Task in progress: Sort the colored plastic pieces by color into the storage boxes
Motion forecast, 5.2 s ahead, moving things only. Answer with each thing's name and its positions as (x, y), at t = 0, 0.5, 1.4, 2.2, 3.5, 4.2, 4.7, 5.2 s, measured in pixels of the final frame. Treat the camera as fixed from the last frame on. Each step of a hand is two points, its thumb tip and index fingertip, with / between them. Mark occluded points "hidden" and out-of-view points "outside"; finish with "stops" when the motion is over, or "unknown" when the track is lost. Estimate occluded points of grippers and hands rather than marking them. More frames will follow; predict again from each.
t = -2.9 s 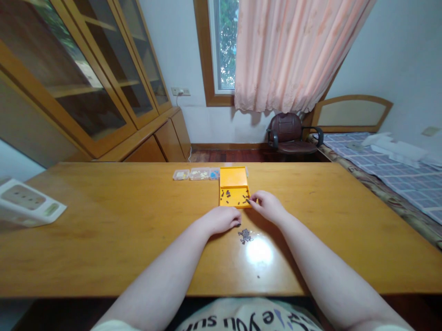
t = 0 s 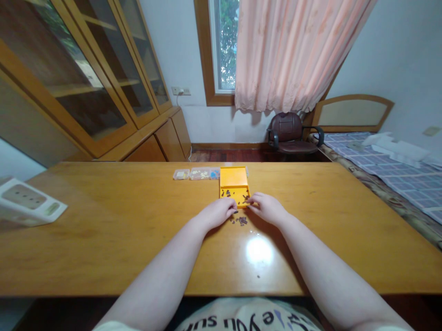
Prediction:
left hand: (234, 210)/(234, 212) (230, 221)/(232, 218) (232, 222)/(232, 222) (237, 221)/(236, 220) (238, 218)/(240, 217) (237, 217)/(238, 217) (236, 217)/(235, 218) (235, 212)/(236, 211)
right hand: (250, 207)/(246, 205) (249, 218)/(245, 219) (248, 204)/(246, 203) (246, 214)/(244, 217) (248, 208)/(247, 210) (245, 213)/(242, 216) (248, 202)/(245, 201) (242, 216)/(240, 218)

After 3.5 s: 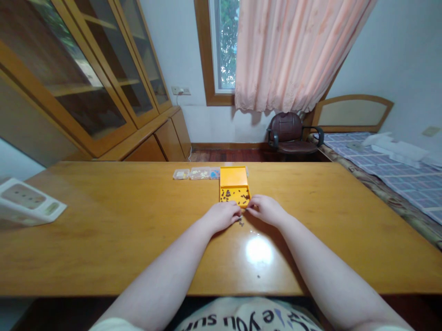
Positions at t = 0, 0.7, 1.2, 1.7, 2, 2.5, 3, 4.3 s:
left hand: (239, 218)/(240, 217) (237, 217)/(238, 217) (236, 217)/(235, 218) (236, 212)/(237, 211) (239, 223)/(240, 223) (237, 213)/(237, 213) (229, 197)/(230, 197) (231, 210)/(220, 179)
right hand: (248, 208)/(247, 210) (246, 213)/(242, 216) (248, 202)/(245, 201) (243, 216)/(240, 218) (243, 209)/(242, 210) (245, 225)/(242, 225) (243, 218)/(241, 220) unknown

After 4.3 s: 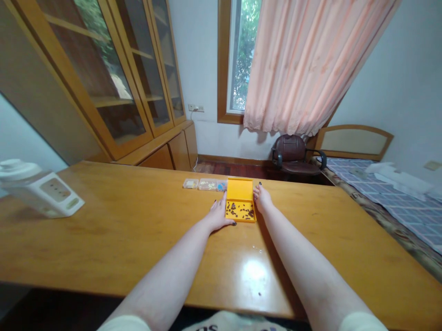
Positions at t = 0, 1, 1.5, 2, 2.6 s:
clear box of green pieces: hidden (244, 187) (246, 188) (250, 191) (240, 205)
left hand: (235, 223)/(227, 192) (236, 216)/(236, 201) (237, 217)/(232, 197) (236, 220)/(232, 195) (237, 219)/(235, 194)

